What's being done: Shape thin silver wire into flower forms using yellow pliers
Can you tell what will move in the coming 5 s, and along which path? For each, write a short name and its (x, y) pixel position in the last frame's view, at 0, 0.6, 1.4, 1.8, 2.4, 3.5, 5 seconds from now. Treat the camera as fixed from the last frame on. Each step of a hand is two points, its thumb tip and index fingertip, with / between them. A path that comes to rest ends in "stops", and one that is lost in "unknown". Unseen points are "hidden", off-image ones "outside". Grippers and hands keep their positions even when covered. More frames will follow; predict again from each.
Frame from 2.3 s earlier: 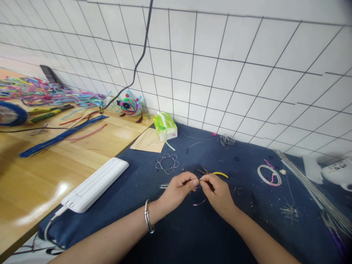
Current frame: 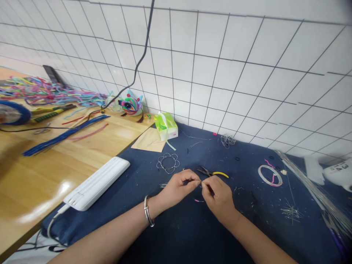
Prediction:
left hand: (199, 182)/(200, 186) (197, 181)/(197, 187) (196, 177)/(197, 181) (197, 182)/(198, 186) (197, 182)/(200, 186) (193, 177)/(195, 182) (194, 180)/(194, 183)
right hand: (206, 185)/(204, 189) (205, 186)/(200, 188) (204, 182)/(203, 185) (206, 181)/(205, 186) (206, 183)/(205, 187) (203, 181)/(202, 184) (208, 183)/(204, 180)

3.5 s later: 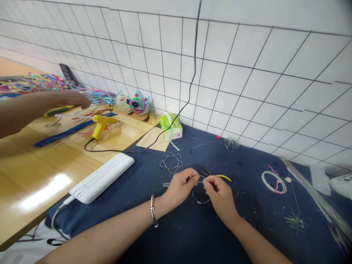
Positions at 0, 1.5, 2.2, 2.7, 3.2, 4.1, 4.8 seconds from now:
silver wire ring with pink band: (201, 191) (201, 190) (199, 196) (200, 193) (200, 194) (199, 190) (197, 198)
left hand: (197, 178)/(198, 182) (198, 180)/(198, 183) (200, 186)/(198, 191) (200, 182)/(198, 187) (201, 185)/(199, 192) (199, 181)/(197, 185) (200, 181)/(198, 187)
right hand: (207, 182)/(205, 185) (212, 184)/(207, 181) (208, 187)/(206, 186) (208, 184)/(206, 187) (207, 186)/(207, 190) (211, 182)/(204, 183) (205, 188)/(203, 194)

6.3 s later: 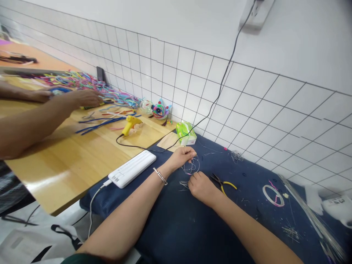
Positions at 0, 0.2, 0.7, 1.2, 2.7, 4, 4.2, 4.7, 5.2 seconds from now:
silver wire ring with pink band: (191, 165) (191, 166) (197, 178) (205, 196) (204, 187) (202, 187) (202, 188) (202, 189) (201, 191)
yellow-handled pliers: (222, 183) (222, 183) (222, 183) (222, 183) (220, 184) (217, 186) stops
short silver wire piece: hidden hidden (201, 190) (215, 193) (212, 169) (206, 171) (207, 171) (206, 172) (208, 175)
left hand: (196, 154)/(195, 157) (196, 154)/(196, 156) (205, 167)/(203, 170) (214, 188)/(212, 189) (211, 177)/(210, 172) (207, 177)/(205, 171) (208, 178)/(205, 172) (207, 179)/(206, 172) (207, 182)/(207, 175)
right hand: (192, 184)/(192, 186) (194, 185)/(194, 186) (215, 192)/(212, 194) (223, 194)/(221, 196) (222, 191)/(222, 182) (220, 195)/(220, 185) stops

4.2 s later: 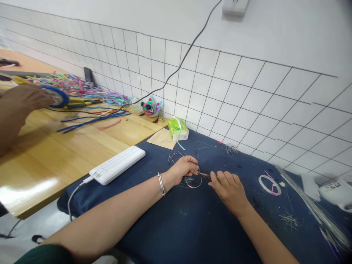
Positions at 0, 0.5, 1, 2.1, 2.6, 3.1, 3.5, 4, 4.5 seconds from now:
silver wire ring with pink band: (194, 179) (193, 180) (193, 182) (197, 182) (197, 184) (198, 185) (198, 185) (199, 184) (200, 179)

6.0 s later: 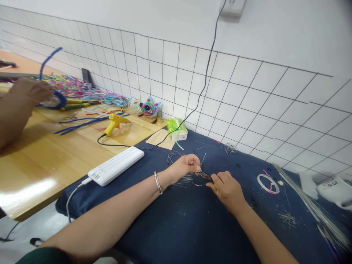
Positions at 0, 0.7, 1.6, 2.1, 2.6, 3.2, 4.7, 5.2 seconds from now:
silver wire ring with pink band: (199, 179) (201, 173) (200, 174) (198, 172) (196, 178) (196, 179) (193, 175) (192, 173)
short silver wire piece: (203, 161) (201, 156) (203, 157) (201, 154) (203, 159) (203, 160) (199, 157) (200, 162)
left hand: (202, 170)/(200, 166) (202, 164)/(200, 161) (201, 166)/(199, 164) (200, 163)/(198, 160) (201, 168)/(200, 164) stops
right hand: (210, 184)/(212, 177) (210, 182)/(209, 180) (210, 182)/(207, 188) (209, 182)/(206, 185) (213, 183)/(214, 173) (213, 183)/(213, 174) stops

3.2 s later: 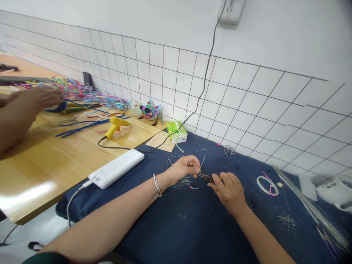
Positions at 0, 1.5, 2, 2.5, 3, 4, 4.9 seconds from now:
silver wire ring with pink band: (195, 181) (193, 177) (192, 176) stops
short silver wire piece: (202, 162) (199, 159) (199, 165) (199, 169) (199, 170) (198, 169) (199, 161)

